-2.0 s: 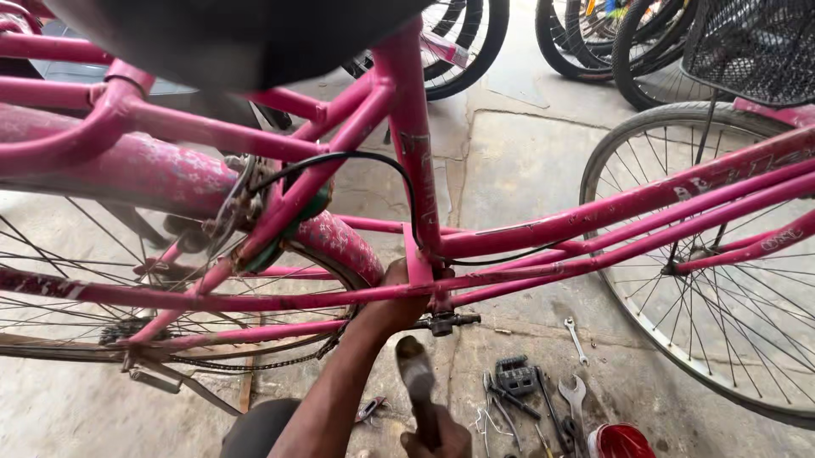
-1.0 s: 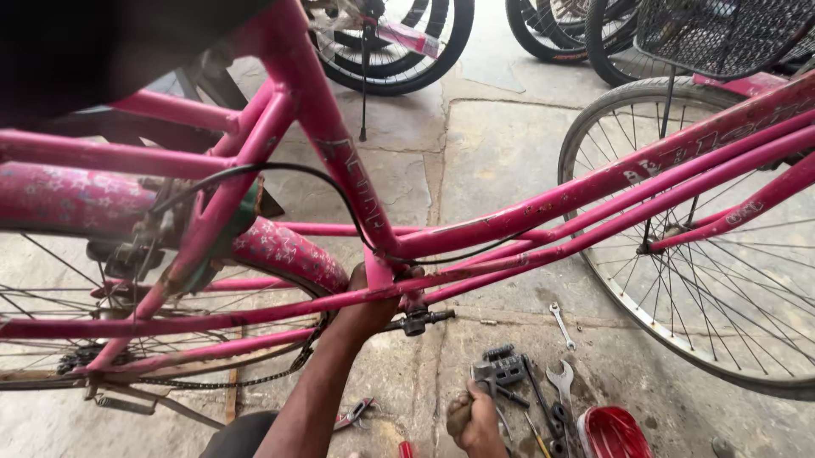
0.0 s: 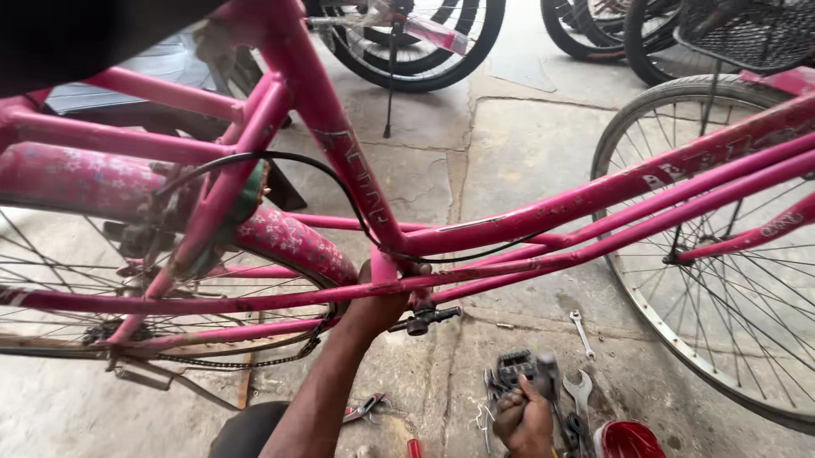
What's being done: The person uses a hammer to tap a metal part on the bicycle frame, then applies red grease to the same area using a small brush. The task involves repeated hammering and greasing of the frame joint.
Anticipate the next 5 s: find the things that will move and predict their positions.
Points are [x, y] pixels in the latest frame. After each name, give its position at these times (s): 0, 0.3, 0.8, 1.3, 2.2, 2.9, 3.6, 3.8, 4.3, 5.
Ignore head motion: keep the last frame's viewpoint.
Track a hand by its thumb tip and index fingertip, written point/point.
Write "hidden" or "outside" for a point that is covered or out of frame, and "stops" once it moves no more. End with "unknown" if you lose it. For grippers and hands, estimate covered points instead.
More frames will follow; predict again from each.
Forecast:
hammer with wooden handle: [531, 392] [477, 355] [462, 371] [617, 411] [472, 348] [467, 345] [549, 384] [423, 382] [505, 386] [442, 379]
left hand: [418, 272]/[417, 273] [420, 272]/[425, 269] [426, 270]/[426, 274] [427, 267]/[424, 272] [423, 267]/[414, 263] [416, 262]/[406, 248] [426, 269]/[421, 270] [423, 268]/[418, 257] [423, 277]/[419, 255] [428, 274]/[421, 274]
right hand: [516, 373]/[513, 369] [454, 376]/[454, 370] [439, 388]/[441, 382] [610, 384]/[600, 386] [447, 378]/[451, 364] [442, 381]/[444, 363] [528, 365]/[528, 374] [412, 409]/[412, 399] [478, 372]/[477, 378] [429, 386]/[424, 380]

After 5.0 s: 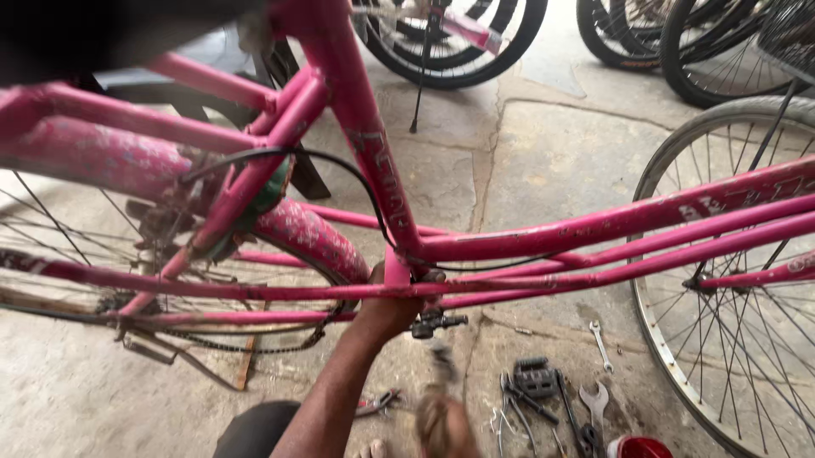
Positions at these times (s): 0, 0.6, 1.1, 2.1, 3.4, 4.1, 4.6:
hammer with wooden handle: [439, 384] [482, 391] [437, 398] [545, 398] [437, 398] [452, 413] [452, 413]
left hand: [439, 279]/[431, 279] [440, 281]/[432, 277] [400, 332]/[386, 329] [391, 334]/[398, 324] [436, 313]/[436, 309] [403, 316]/[414, 315] [414, 345]/[419, 341]
right hand: [426, 389]/[422, 383] [483, 443]/[493, 402] [425, 419]/[428, 418] [497, 409]/[514, 396] [424, 412]/[427, 412] [446, 319]/[456, 325] [451, 316]/[448, 323]

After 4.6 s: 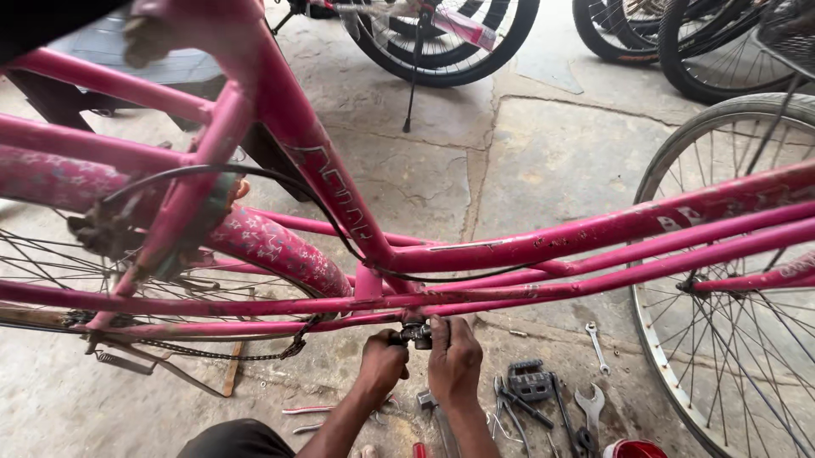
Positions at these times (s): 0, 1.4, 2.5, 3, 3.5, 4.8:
hammer with wooden handle: [438, 420] hidden [611, 375] [530, 358] [376, 421] [474, 364]
left hand: [404, 349]/[408, 344] [409, 327]/[381, 334] [399, 302]/[386, 324] [414, 309]/[403, 326] [385, 329]/[376, 341] [356, 303]/[390, 319]
right hand: [439, 320]/[438, 327] [430, 319]/[413, 322] [568, 362]/[578, 358] [520, 352]/[513, 349] [362, 439]/[359, 422] [457, 384]/[477, 351]

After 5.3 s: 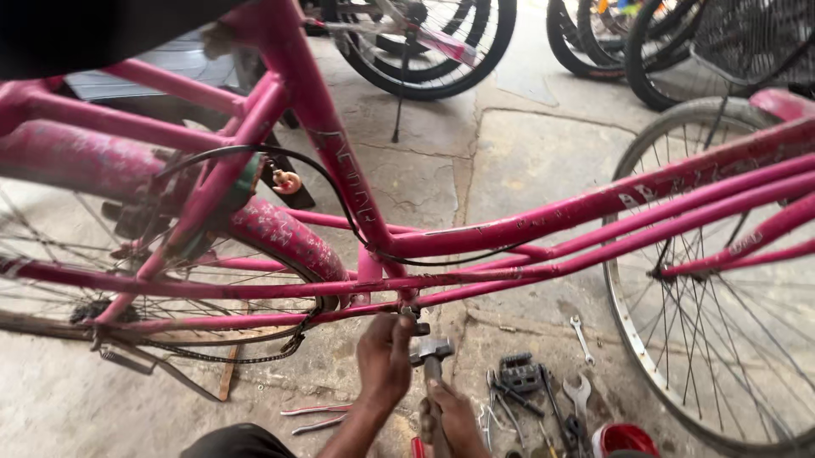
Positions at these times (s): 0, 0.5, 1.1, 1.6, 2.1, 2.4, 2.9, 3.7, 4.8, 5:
hammer with wooden handle: [434, 377] [388, 395] [429, 412] [422, 420] stops
dark metal T-shaped part with crossbar: [413, 324] [413, 326] [417, 321] [416, 326] [410, 334] [399, 323] [401, 331] [398, 339] [414, 330] [416, 332]
left hand: [404, 316]/[404, 336] [355, 327]/[358, 339] [409, 314]/[430, 330] [417, 326]/[406, 331] [398, 321]/[390, 324] [465, 345]/[450, 349] [372, 319]/[399, 330] [366, 332]/[372, 336] [401, 332]/[418, 322] [402, 331]/[423, 327]
right hand: [432, 384]/[425, 381] [388, 407]/[376, 407] [445, 363]/[450, 361] [444, 311]/[441, 314] [424, 333]/[405, 339] [401, 354]/[380, 360] [425, 319]/[433, 312] [438, 321]/[426, 322] [432, 336]/[437, 325] [404, 338]/[423, 327]

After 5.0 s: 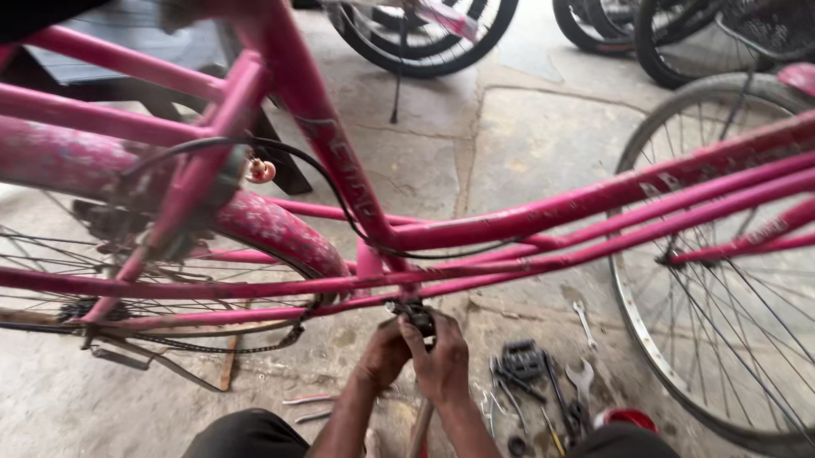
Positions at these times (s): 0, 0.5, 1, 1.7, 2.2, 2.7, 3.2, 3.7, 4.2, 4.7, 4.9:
hammer with wooden handle: [423, 420] [423, 420] [423, 420] [423, 420] [423, 420] [423, 420] [423, 420] [423, 420] [436, 408] [545, 349] [437, 359]
left hand: [402, 319]/[424, 314] [392, 319]/[418, 312] [408, 317]/[417, 308] [413, 311]/[432, 319] [422, 322]/[417, 334] [409, 311]/[389, 329] [401, 319]/[373, 333] [406, 308]/[385, 309] [381, 284]/[378, 273] [379, 291]/[386, 279] [378, 286]/[389, 266]
right hand: [404, 326]/[424, 314] [396, 331]/[428, 321] [410, 329]/[416, 332] [412, 297]/[427, 297] [437, 305]/[438, 312] [444, 302]/[433, 318] [423, 307]/[411, 310] [420, 296]/[394, 309] [420, 371]/[425, 389] [530, 325]/[526, 329] [427, 365]/[424, 365]

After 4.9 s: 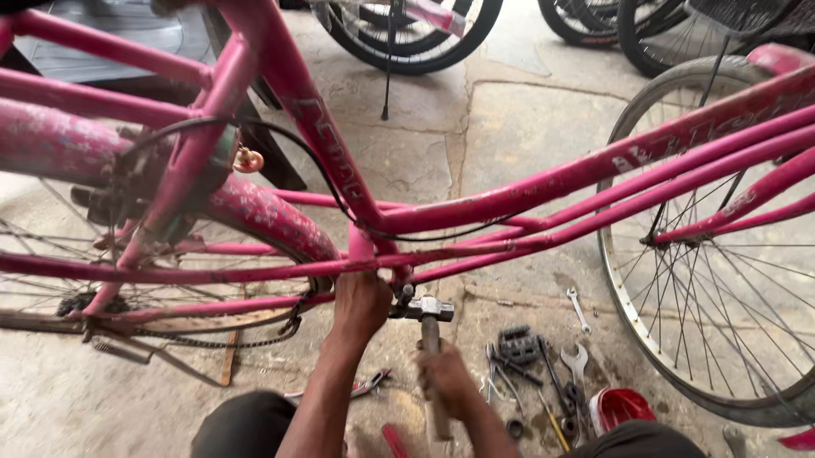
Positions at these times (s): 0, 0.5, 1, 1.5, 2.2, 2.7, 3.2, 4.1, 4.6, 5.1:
hammer with wooden handle: [432, 346] [407, 364] [413, 365] [426, 344] [480, 338] [411, 371] [363, 399] [391, 410] stops
left hand: [373, 279]/[383, 259] [399, 263]/[403, 264] [387, 272]/[385, 257] [377, 260]/[377, 254] [383, 271]/[379, 274] [384, 285]/[376, 291] [382, 269]/[376, 270] [392, 325]/[400, 323] [410, 316]/[404, 308] [384, 310]/[398, 318]
right hand: [423, 357]/[421, 357] [395, 374]/[397, 369] [397, 350]/[402, 357] [432, 387]/[441, 353] [470, 350]/[471, 339] [414, 368]/[408, 372] [370, 387]/[356, 387] [439, 288]/[438, 294] [388, 306]/[370, 310] [399, 293]/[419, 303]

